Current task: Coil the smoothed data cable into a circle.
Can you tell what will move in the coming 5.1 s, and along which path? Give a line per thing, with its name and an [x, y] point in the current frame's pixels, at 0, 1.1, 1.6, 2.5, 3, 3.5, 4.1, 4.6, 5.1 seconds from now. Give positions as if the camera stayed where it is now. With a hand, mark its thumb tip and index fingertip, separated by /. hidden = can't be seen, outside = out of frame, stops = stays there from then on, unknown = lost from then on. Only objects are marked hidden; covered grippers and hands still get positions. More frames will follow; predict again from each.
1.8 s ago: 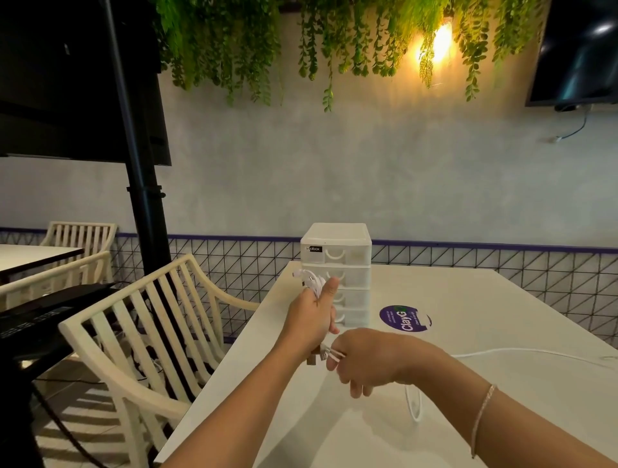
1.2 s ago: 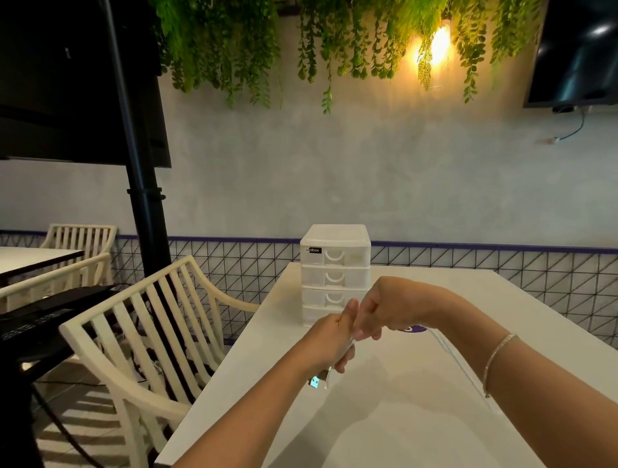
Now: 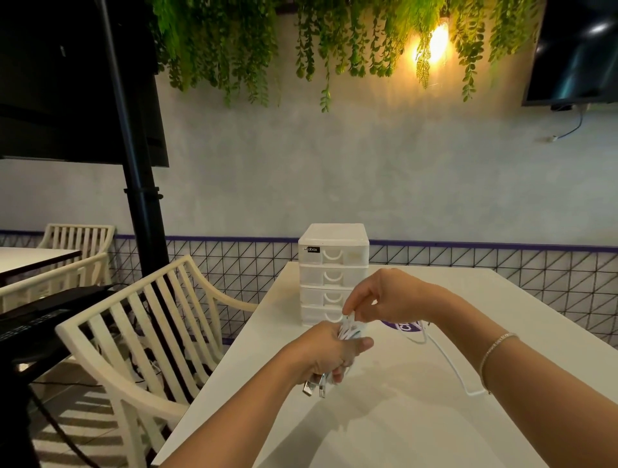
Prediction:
white data cable bundle: [346, 343] [350, 341] [355, 344] [355, 343] [364, 347] [355, 339] [340, 358] [269, 303] [323, 346]
left hand: [371, 337]/[350, 353] [376, 333]/[351, 346] [383, 334]/[357, 357] [331, 276]/[352, 328] [361, 295]/[371, 325] [331, 283]/[352, 321] [342, 311]/[334, 346] [272, 268]/[281, 294] [335, 296]/[326, 331]
right hand: [357, 314]/[340, 313] [349, 302]/[344, 298] [350, 303]/[343, 299] [332, 282]/[340, 310] [340, 275]/[362, 308] [332, 274]/[358, 304] [383, 312]/[392, 306] [455, 367]/[463, 326] [333, 280]/[328, 310]

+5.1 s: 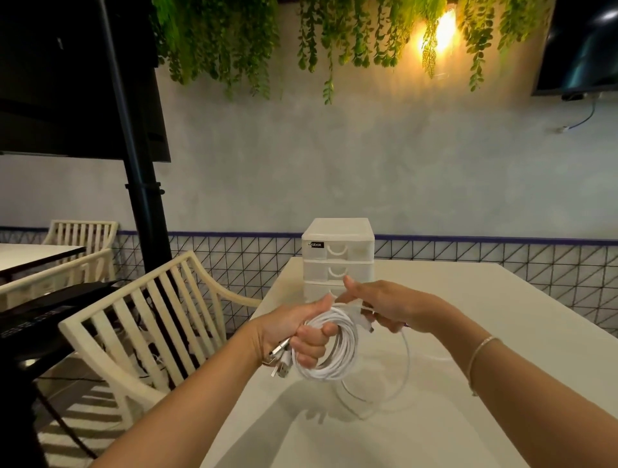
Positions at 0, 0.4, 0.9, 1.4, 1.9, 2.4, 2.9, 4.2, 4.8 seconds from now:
white data cable bundle: [328, 344] [364, 370] [359, 348] [365, 341] [343, 329] [341, 320] [350, 312] [341, 317] [330, 326]
left hand: [340, 294]/[332, 330] [389, 332]/[371, 365] [377, 354]/[365, 350] [381, 328]/[358, 312] [358, 307]/[341, 321] [360, 298]/[345, 317] [357, 291]/[347, 306] [351, 295]/[337, 322] [330, 283]/[327, 322]
right hand: [339, 277]/[333, 307] [336, 280]/[341, 299] [354, 283]/[359, 306] [363, 304]/[363, 309] [361, 286]/[365, 284] [348, 317]/[338, 319] [366, 295]/[359, 303] [348, 319]/[331, 338] [341, 345]/[352, 358]

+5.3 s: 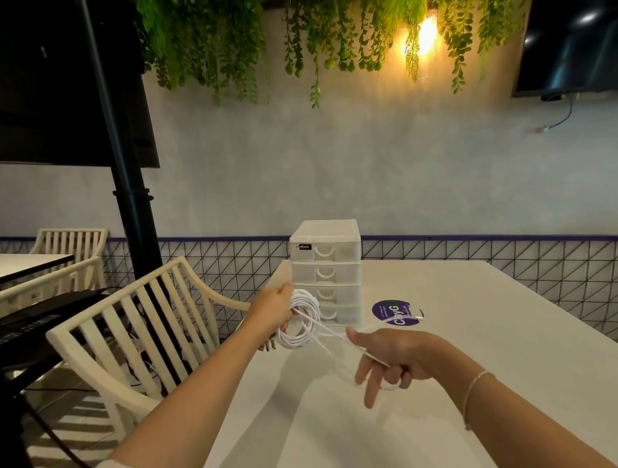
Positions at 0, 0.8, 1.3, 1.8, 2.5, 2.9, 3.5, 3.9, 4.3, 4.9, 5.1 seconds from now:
white data cable bundle: [298, 318] [285, 324] [265, 317] [280, 310] [323, 325] [345, 328] [359, 331] [365, 330] [358, 336] [305, 303] [309, 308]
left hand: [286, 285]/[292, 309] [278, 284]/[276, 306] [258, 282]/[253, 300] [268, 282]/[274, 304] [311, 294]/[318, 310] [333, 280]/[344, 307] [368, 315]/[342, 285] [365, 303]/[358, 297] [368, 289]/[347, 321] [294, 262]/[298, 297] [298, 267]/[301, 296]
right hand: [345, 326]/[360, 378] [437, 318]/[427, 315] [466, 356]/[432, 350] [356, 300]/[357, 308] [320, 272]/[317, 277] [328, 264]/[327, 281] [345, 286]/[343, 283] [362, 313]/[364, 319] [355, 312]/[354, 324] [395, 355]/[399, 353] [365, 327]/[364, 298]

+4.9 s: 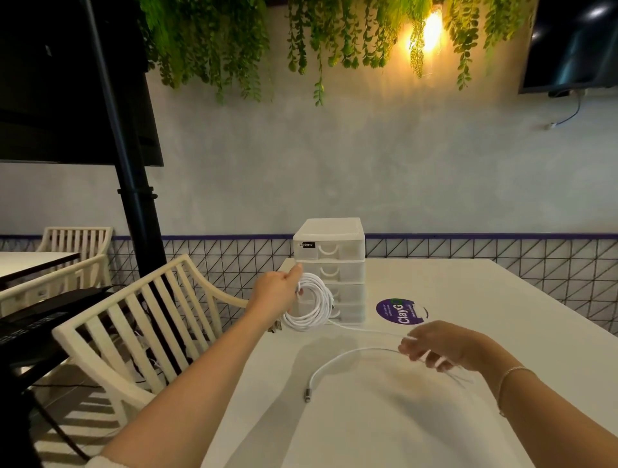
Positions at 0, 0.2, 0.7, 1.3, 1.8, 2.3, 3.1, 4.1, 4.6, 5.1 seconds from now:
white data cable bundle: [309, 302] [313, 306] [327, 307] [313, 310] [304, 319] [334, 329] [341, 315] [328, 317] [355, 334] [381, 337]
left hand: [298, 260]/[302, 295] [302, 265]/[304, 294] [319, 269]/[317, 299] [312, 271]/[303, 289] [310, 282]/[298, 289] [351, 339]/[329, 312] [347, 313]/[335, 296] [328, 288]/[318, 293] [357, 304]/[353, 323] [391, 321]/[392, 326]
right hand: [400, 354]/[403, 353] [369, 326]/[369, 297] [321, 305]/[320, 318] [333, 327]/[342, 325] [366, 334]/[376, 334] [424, 328]/[440, 331] [469, 296]/[473, 320] [364, 314]/[362, 325] [392, 283]/[401, 275] [367, 293]/[360, 283]

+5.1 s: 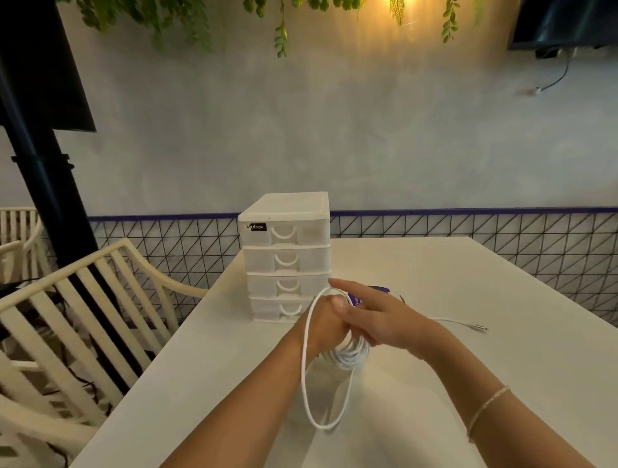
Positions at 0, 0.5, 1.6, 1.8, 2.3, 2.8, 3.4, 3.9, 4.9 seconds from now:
white data cable bundle: [348, 347] [350, 345] [376, 341] [363, 327] [343, 316] [341, 305] [334, 307] [329, 310] [314, 304]
left hand: [361, 324]/[363, 329] [367, 312]/[353, 325] [392, 326]/[373, 303] [377, 304]/[357, 297] [347, 287]/[329, 297] [349, 289]/[333, 281] [341, 297]/[331, 269] [334, 298]/[328, 276] [313, 286]/[301, 267]
right hand: [327, 294]/[321, 277] [409, 285]/[412, 290] [369, 309]/[374, 316] [371, 315]/[379, 325] [340, 315]/[338, 312] [335, 315]/[330, 325] [352, 307]/[362, 308] [399, 304]/[387, 299] [456, 302]/[442, 307]

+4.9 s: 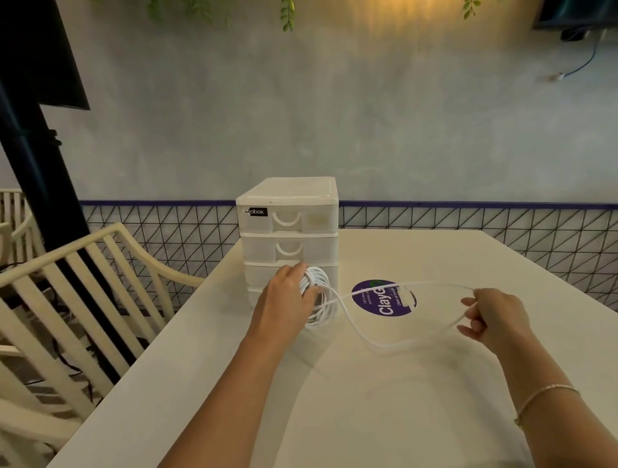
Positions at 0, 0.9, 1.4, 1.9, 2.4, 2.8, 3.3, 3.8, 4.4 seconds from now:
white data cable bundle: [319, 298] [353, 325] [385, 340] [376, 328] [348, 307] [343, 303] [346, 304] [325, 312] [329, 327]
left hand: [318, 279]/[305, 257] [351, 300]/[342, 285] [392, 335]/[388, 298] [383, 311]/[377, 294] [353, 292]/[341, 279] [352, 287]/[338, 278] [355, 294]/[348, 266] [337, 298]/[329, 278] [355, 317]/[345, 291]
right hand: [477, 300]/[461, 305] [370, 297]/[370, 309] [373, 286]/[379, 297] [384, 313]/[375, 320] [350, 312]/[350, 307] [342, 301]/[339, 291] [363, 310]/[359, 318] [405, 293]/[409, 280] [424, 272]/[438, 295]

